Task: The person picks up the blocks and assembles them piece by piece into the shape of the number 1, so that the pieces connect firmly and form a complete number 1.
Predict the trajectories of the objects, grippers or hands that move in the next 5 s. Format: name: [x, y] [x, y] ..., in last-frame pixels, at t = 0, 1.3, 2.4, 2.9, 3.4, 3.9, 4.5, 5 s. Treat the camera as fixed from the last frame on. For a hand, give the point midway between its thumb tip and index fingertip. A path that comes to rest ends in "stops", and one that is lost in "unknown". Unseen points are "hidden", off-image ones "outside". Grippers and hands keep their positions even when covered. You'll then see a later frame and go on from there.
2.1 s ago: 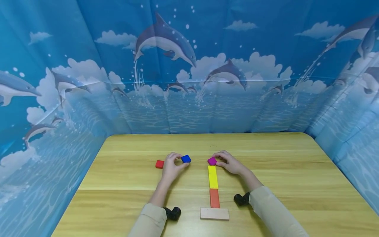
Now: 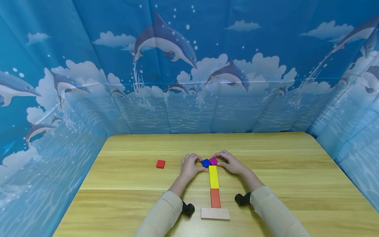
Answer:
left hand: [211, 166] [210, 164] [181, 158] [169, 160] [166, 162] stops

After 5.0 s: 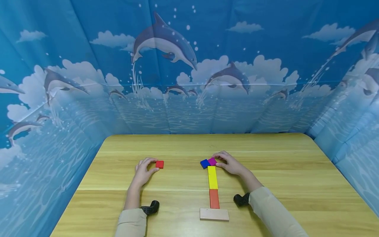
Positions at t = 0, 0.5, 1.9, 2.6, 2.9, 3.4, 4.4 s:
red square block: [160, 164] [160, 163] [189, 164] [197, 167] [199, 168] [199, 168] hidden
left hand: [164, 164] [165, 164] [194, 165] [202, 168] stops

